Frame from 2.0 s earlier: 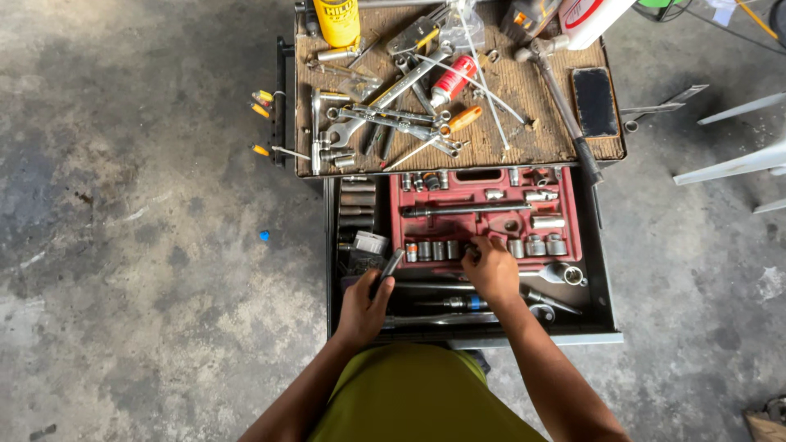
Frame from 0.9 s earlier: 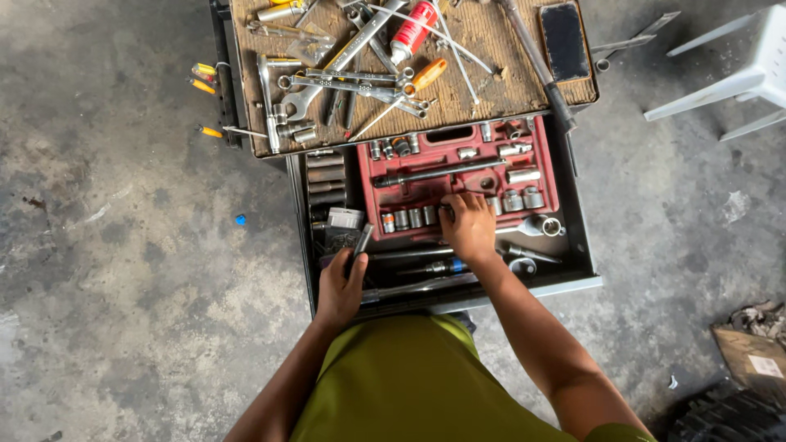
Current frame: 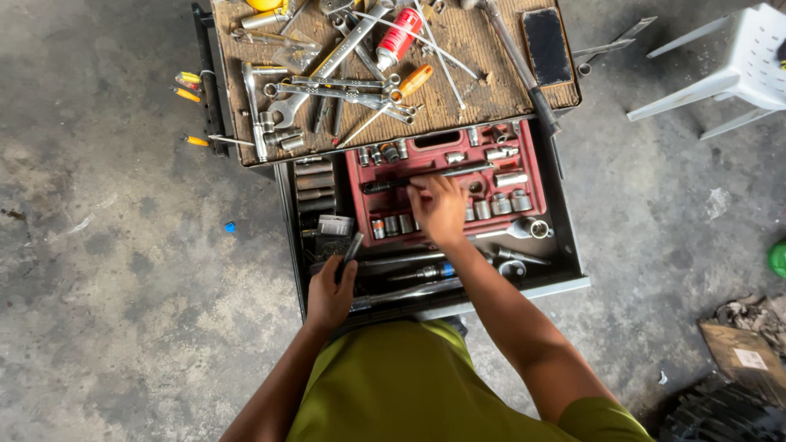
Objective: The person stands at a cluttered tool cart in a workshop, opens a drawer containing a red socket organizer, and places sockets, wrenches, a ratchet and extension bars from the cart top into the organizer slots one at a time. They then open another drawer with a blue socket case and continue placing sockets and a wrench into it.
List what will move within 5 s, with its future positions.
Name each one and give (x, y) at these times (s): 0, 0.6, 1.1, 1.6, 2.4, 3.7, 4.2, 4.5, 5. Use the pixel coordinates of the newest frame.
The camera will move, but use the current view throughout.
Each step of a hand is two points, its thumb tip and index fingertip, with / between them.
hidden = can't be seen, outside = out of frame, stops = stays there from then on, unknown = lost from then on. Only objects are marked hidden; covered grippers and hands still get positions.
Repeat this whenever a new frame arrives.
steel extension bar: (351, 252) (350, 278) (316, 268) (292, 287) (301, 272) (308, 274) (393, 260) (398, 275) (397, 275)
stubby black and orange screwdriver: (389, 151) (394, 156) (361, 244) (326, 238) hidden (319, 247) stops
left hand: (353, 264)/(348, 266) (350, 287)/(347, 291) (321, 275)/(322, 281) (297, 296)/(302, 303) (308, 283)/(310, 293) (316, 283)/(311, 289) (382, 272)/(380, 261) (389, 285)/(386, 279) (368, 275)/(365, 269)
right hand: (411, 190)/(416, 182) (397, 164)/(407, 153) (363, 248)/(365, 234) (329, 245)/(328, 231) (320, 239)/(322, 219) (421, 191)/(424, 173) (520, 243)/(524, 236) (555, 256)/(559, 250) (512, 261)/(514, 251)

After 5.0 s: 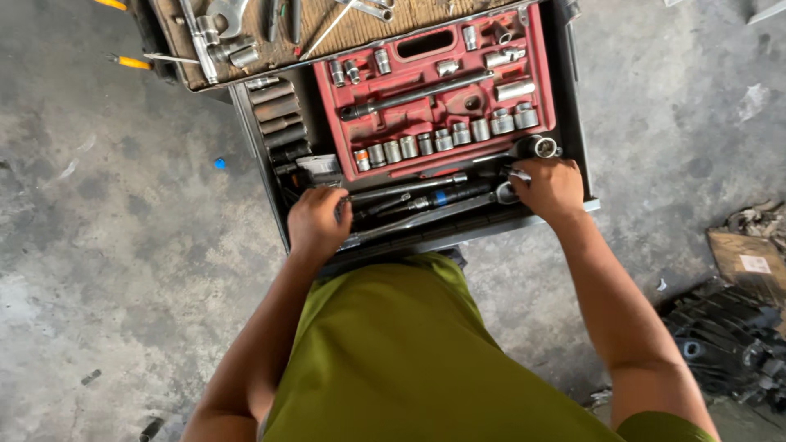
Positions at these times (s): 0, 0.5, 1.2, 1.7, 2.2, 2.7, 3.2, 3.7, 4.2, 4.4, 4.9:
ratchet with red and black handle: (491, 158) (491, 158) (491, 158) (491, 158) (491, 158) (484, 163) (476, 161) (472, 156) (483, 171) (489, 170) (410, 101)
large chrome socket: (545, 147) (545, 147) (545, 147) (545, 147) (545, 147) (533, 179) (532, 167) (529, 159) (533, 192) (542, 191) hidden
short steel extension bar: (516, 174) (487, 179) hidden hidden hidden hidden hidden hidden hidden hidden hidden
left hand: (350, 206)/(346, 199) (365, 234)/(363, 230) (358, 233)/(362, 221) (392, 223)/(382, 204) (395, 228)/(382, 206) (399, 215)/(388, 193) (401, 196)/(390, 177) (403, 197)/(390, 177) (466, 187)/(472, 161) (480, 176)/(478, 165) (406, 108)/(405, 98)
right hand: (513, 180)/(515, 168) (478, 186)/(484, 167) (508, 175)/(507, 170) (563, 177)/(568, 167) (545, 168)/(567, 140) (536, 182)/(543, 179) (524, 162)/(529, 150) (520, 154)/(525, 139) (529, 177)/(534, 170) (535, 171)/(538, 160) (467, 112)/(457, 76)

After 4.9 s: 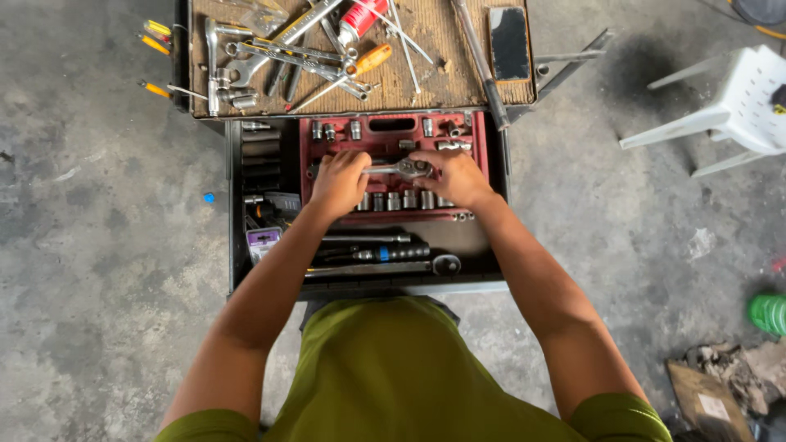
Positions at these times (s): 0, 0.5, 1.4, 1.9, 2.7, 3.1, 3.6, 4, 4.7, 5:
ratchet with red and black handle: (375, 169) (380, 178) (387, 206) (394, 227) (343, 196) (371, 181) (380, 179) stops
large chrome socket: hidden hidden (420, 210) (445, 215) (506, 222) (471, 251) (469, 248) hidden hidden hidden
left hand: (370, 173)/(369, 165) (376, 187)/(371, 179) (391, 204)/(399, 213) (398, 218)/(404, 222) (386, 204)/(373, 176) (401, 186)/(406, 167) (362, 182)/(367, 172) (347, 183)/(350, 171) (351, 182)/(352, 170) (348, 190)/(352, 172)
right hand: (417, 186)/(412, 156) (420, 183)/(422, 153) (406, 201)/(416, 184) (451, 212)/(444, 198) (525, 208)/(512, 214) (478, 239)/(474, 244) (475, 235)/(471, 240) (433, 181)/(441, 166) (425, 170)/(432, 168) (427, 179)/(430, 168)

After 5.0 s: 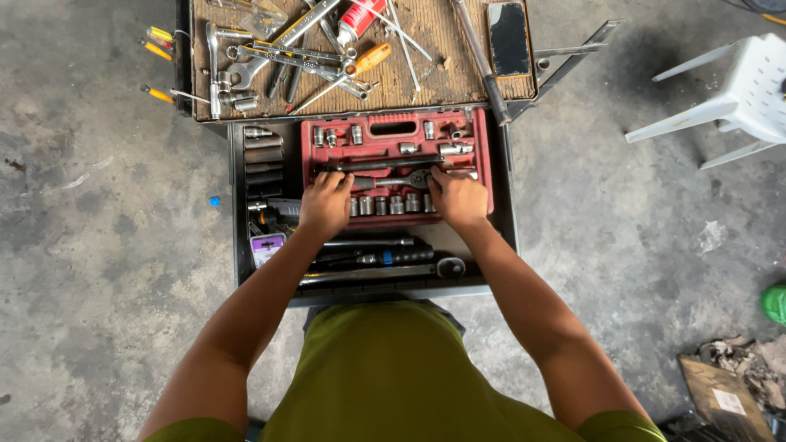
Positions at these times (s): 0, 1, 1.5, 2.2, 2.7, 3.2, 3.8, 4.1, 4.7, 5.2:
large chrome socket: hidden (444, 224) (377, 227) (366, 219) (440, 197) (405, 194) stops
medium chrome socket: (430, 203) (430, 203) (430, 203) (427, 207) (496, 221) (458, 230) (279, 229) (235, 203) (230, 200) (222, 197)
left hand: (350, 192)/(354, 173) (357, 263)/(348, 237) (391, 252)/(390, 218) (386, 245)/(380, 213) (435, 217)/(437, 197) (409, 258)/(407, 225) (302, 237)/(295, 219) (251, 214)/(250, 193) (264, 230)/(267, 207) (283, 247)/(262, 220)
right hand: (429, 179)/(432, 168) (461, 236)/(456, 223) (433, 230)/(436, 211) (433, 218)/(435, 206) (493, 229)/(508, 223) (464, 233)/(463, 229) (428, 248)/(431, 235) (435, 268)/(438, 259) (432, 265)/(436, 259) (454, 262)/(458, 256)

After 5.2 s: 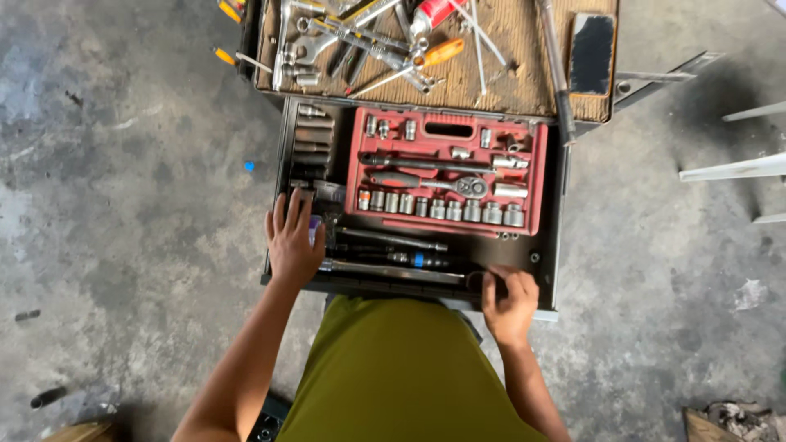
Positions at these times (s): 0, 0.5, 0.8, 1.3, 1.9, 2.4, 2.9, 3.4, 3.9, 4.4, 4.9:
black tool drawer: (418, 209) (418, 205) (417, 186) (423, 165) (421, 146) (424, 150) (436, 170) (436, 177) (422, 163) stops
slim chrome ratchet: (281, 45) (281, 45) (281, 45) (281, 45) (281, 45) (281, 45) (282, 38) (275, 12) (312, 132) (358, 159) (372, 144)
slim chrome deep socket: hidden (309, 4) (309, 4) (309, 4) (309, 4) (309, 4) (309, 4) (330, 61) (353, 121) (379, 136) (411, 154)
left hand: (321, 227)/(306, 197) (283, 225)/(269, 219) (288, 197)/(274, 193) (291, 153)/(264, 142) (294, 114)/(259, 101) (296, 132)/(260, 115) (287, 73)/(279, 70) (283, 22)/(271, 21) (326, 126)/(336, 137) (365, 169)/(362, 196) (379, 142)/(365, 173)
right hand: (490, 275)/(495, 269) (540, 262)/(562, 252) (544, 234)/(565, 223) (560, 195)/(592, 185) (575, 157)/(616, 146) (596, 170)/(631, 168) (594, 172)/(626, 182) (557, 187)/(614, 194) (465, 151)/(486, 132) (393, 142)/(391, 124) (430, 146)/(429, 125)

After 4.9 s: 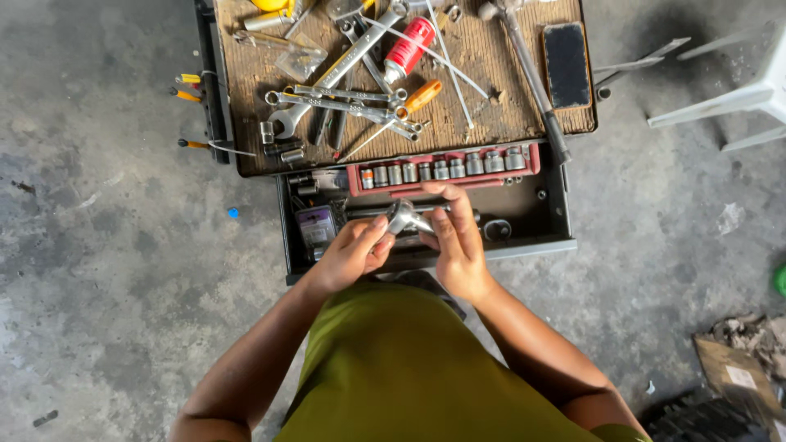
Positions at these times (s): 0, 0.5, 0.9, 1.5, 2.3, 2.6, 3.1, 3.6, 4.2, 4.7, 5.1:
black tool drawer: (424, 211) (424, 211) (424, 211) (424, 217) (426, 250) (427, 251) (423, 239) (416, 199) (416, 199) (414, 179) (401, 167)
slim chrome ratchet: (384, 233) (385, 228) (313, 205) (351, 281) (361, 360) (365, 363) (359, 343) (363, 282) (300, 280) (278, 236) (280, 209)
slim chrome deep socket: (421, 225) (427, 218) (481, 183) (486, 230) (502, 265) (513, 278) (537, 291) (540, 285) (519, 237) (495, 206) (490, 180)
left hand: (386, 221)/(379, 253) (384, 205)/(382, 237) (333, 209)/(331, 210) (390, 288)/(364, 279) (398, 355)/(375, 337) (398, 356)/(378, 336) (395, 326)/(371, 314) (383, 262)/(372, 269) (296, 244)/(311, 253) (291, 209)/(302, 217) (283, 189)/(295, 188)
right hand: (439, 214)/(432, 191) (440, 204)/(430, 178) (495, 175)/(479, 154) (501, 222)/(485, 211) (517, 259)/(502, 252) (511, 273)/(503, 260) (525, 287)/(531, 275) (528, 282)/(529, 267) (528, 225)/(516, 218) (512, 191)/(510, 181) (501, 160)/(493, 148)

